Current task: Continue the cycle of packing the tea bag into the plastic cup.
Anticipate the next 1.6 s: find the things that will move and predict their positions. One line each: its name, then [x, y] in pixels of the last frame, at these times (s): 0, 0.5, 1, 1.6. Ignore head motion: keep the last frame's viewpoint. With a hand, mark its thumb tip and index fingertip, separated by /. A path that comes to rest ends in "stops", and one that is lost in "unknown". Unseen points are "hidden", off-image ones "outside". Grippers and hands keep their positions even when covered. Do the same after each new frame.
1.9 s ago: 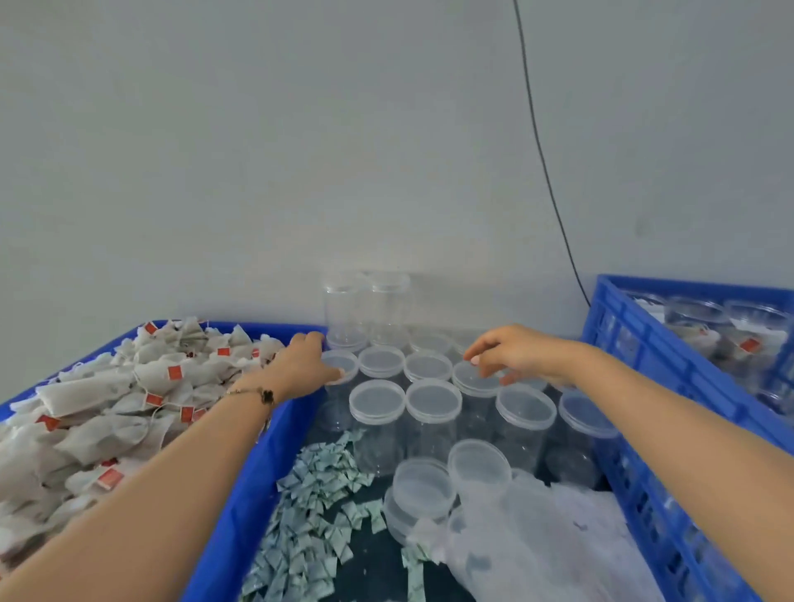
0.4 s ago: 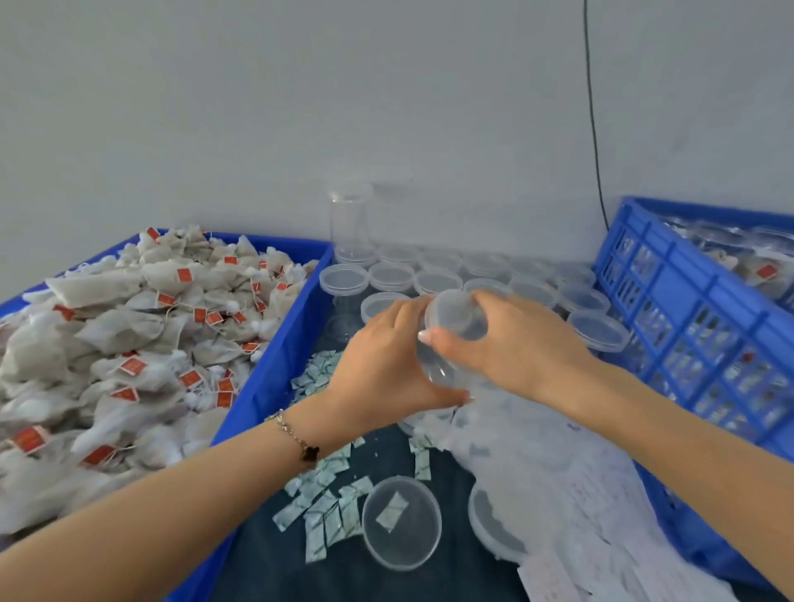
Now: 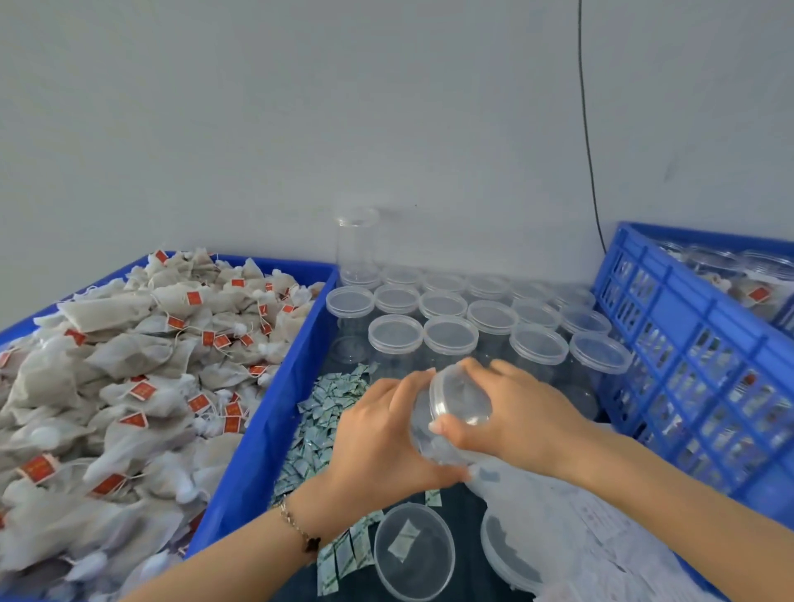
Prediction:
clear plastic cup: [434, 425] [420, 447] [401, 435] [402, 416]
clear plastic lid: [460, 397] [462, 433] [438, 399] [465, 368]
left hand: [473, 473]/[435, 372] [470, 489]/[447, 388] [442, 464]/[447, 372] [435, 439]/[418, 362]
right hand: [430, 422]/[446, 372] [470, 477]/[412, 404] [421, 423]/[425, 359] [469, 401]/[420, 340]

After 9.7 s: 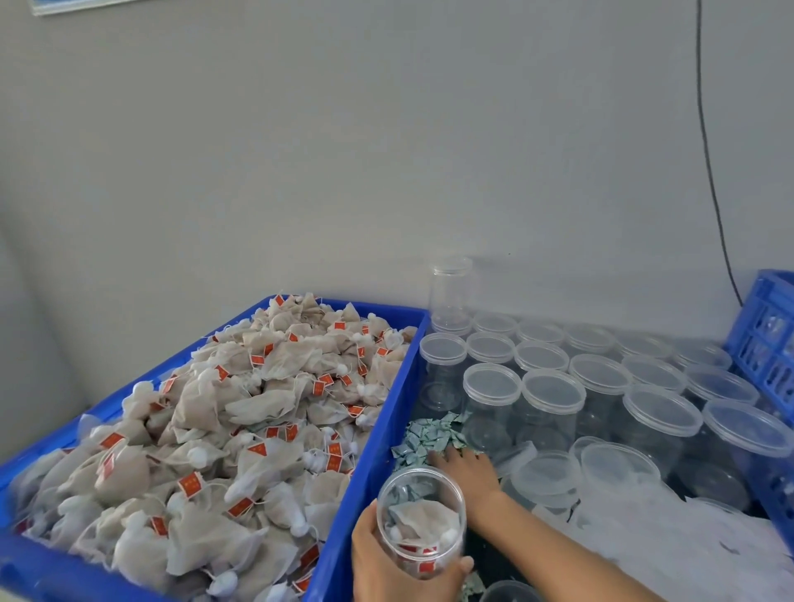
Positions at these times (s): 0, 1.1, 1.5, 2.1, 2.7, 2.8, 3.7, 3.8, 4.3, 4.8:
clear plastic cup: [422, 528] [415, 516] [455, 508] [704, 555] [705, 572] [711, 574] outside outside outside outside
small green sachet: hidden [456, 470] [459, 482] [704, 569] [707, 591] [712, 594] outside hidden hidden hidden
left hand: [436, 534]/[357, 480] [470, 544]/[373, 478] [511, 552]/[441, 485] outside/[634, 485] outside/[646, 496] outside/[648, 498] outside outside outside outside
right hand: [426, 484]/[430, 449] [453, 475]/[446, 473] [487, 452]/[479, 437] outside/[765, 584] outside outside/[791, 576] outside outside outside outside

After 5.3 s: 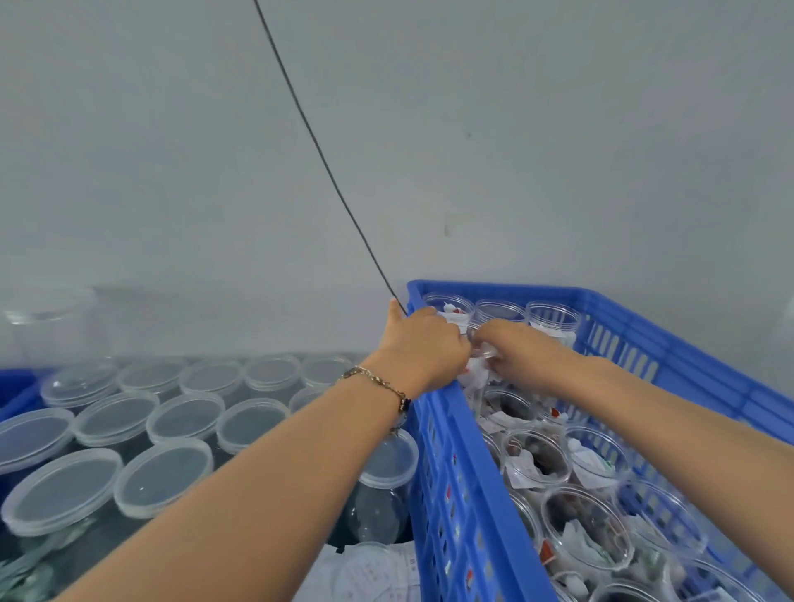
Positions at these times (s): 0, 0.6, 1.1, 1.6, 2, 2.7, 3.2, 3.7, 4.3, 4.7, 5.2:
clear plastic cup: [60, 341] [60, 341] [60, 341] [53, 335] outside outside outside outside outside outside outside
clear plastic lid: [50, 304] [50, 304] [50, 304] [43, 306] outside outside hidden outside outside hidden hidden
left hand: [455, 336]/[441, 357] [223, 343]/[239, 329] [41, 368]/outside [78, 341]/[21, 325] [13, 399]/outside outside outside outside outside outside unknown
right hand: [488, 358]/[471, 347] [424, 293]/[411, 294] [150, 331]/[150, 306] [98, 361]/[100, 322] [38, 445]/outside unknown

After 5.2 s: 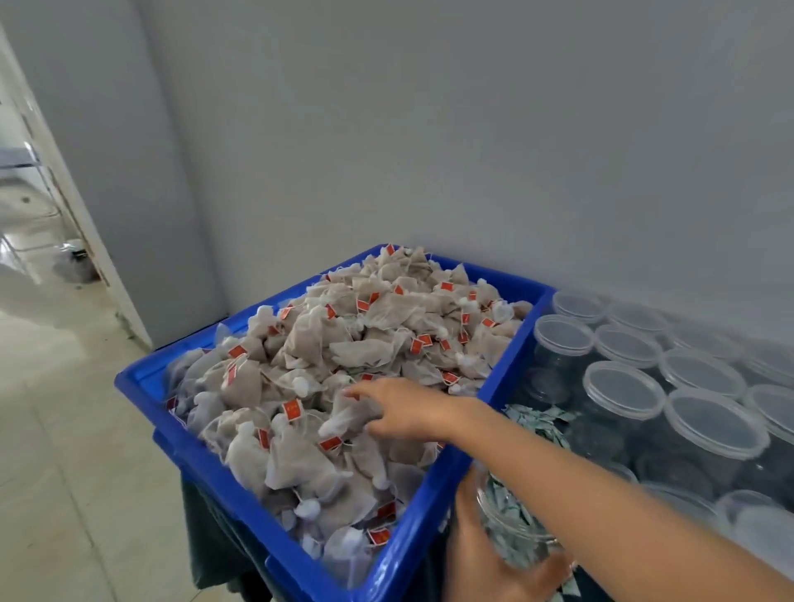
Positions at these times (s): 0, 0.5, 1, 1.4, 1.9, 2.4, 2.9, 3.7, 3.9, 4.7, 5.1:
clear plastic cup: [516, 518] [493, 508] [491, 539] [491, 522] [536, 533] [530, 483] [569, 429] [542, 445] [546, 430] [539, 423] [533, 415]
tea bag with red tag: [350, 413] [448, 388] [485, 573] [474, 578] [519, 583] [495, 532] [535, 505] hidden hidden hidden hidden
tea bag with red tag: hidden hidden [388, 472] [406, 396] [509, 510] [501, 476] hidden hidden hidden hidden hidden
tea bag with red tag: [363, 353] [363, 353] [363, 353] [363, 353] [363, 353] [363, 353] [363, 353] [368, 344] [425, 289] [542, 438] [543, 427]
tea bag with red tag: hidden hidden hidden hidden hidden hidden hidden hidden hidden [462, 384] [495, 298]
right hand: [367, 426]/[343, 391] [449, 381]/[442, 393] [400, 448]/[372, 453] [395, 414]/[409, 405] [435, 437]/[442, 438] [403, 376]/[404, 381] [484, 315]/[480, 324] [383, 359]/[384, 348] [435, 304]/[453, 313] [466, 372]/[457, 372] [501, 303]/[508, 316]

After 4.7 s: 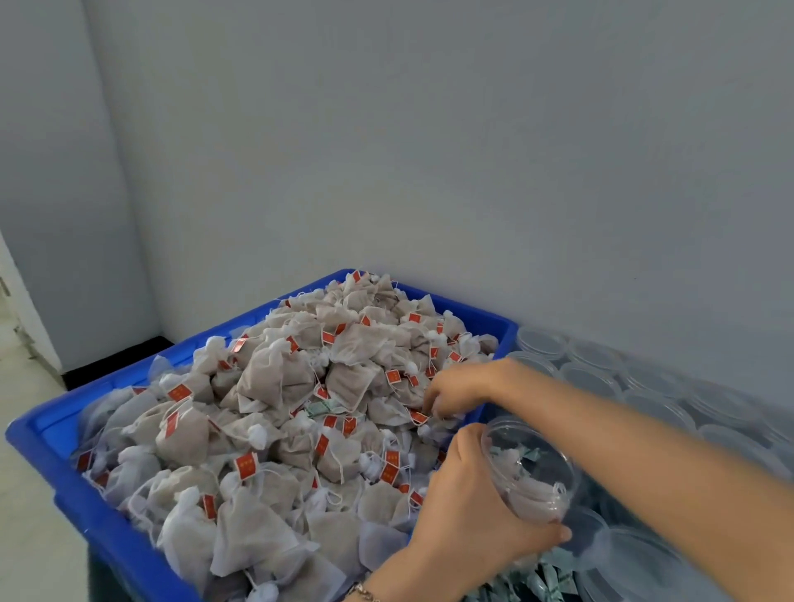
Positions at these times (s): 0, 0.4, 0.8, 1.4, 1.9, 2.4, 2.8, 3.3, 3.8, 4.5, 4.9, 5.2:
clear plastic cup: [527, 478] [521, 470] [529, 459] [522, 464] [525, 472] outside outside outside outside outside outside outside
tea bag with red tag: [533, 496] [536, 486] [542, 480] [532, 486] [547, 503] hidden hidden hidden hidden hidden hidden hidden
tea bag with red tag: [434, 425] [478, 339] [470, 370] [484, 364] [506, 474] outside outside outside hidden hidden hidden hidden
left hand: [579, 533]/[503, 421] [578, 520]/[497, 417] [585, 521]/[499, 403] [574, 521]/[495, 406] [575, 532]/[499, 420] outside/[527, 539] outside/[490, 557] outside/[574, 595] outside outside outside outside
right hand: [440, 413]/[429, 411] [486, 346]/[490, 358] [477, 356]/[459, 356] [488, 359]/[504, 384] [594, 453]/[555, 423] outside outside outside outside outside outside outside

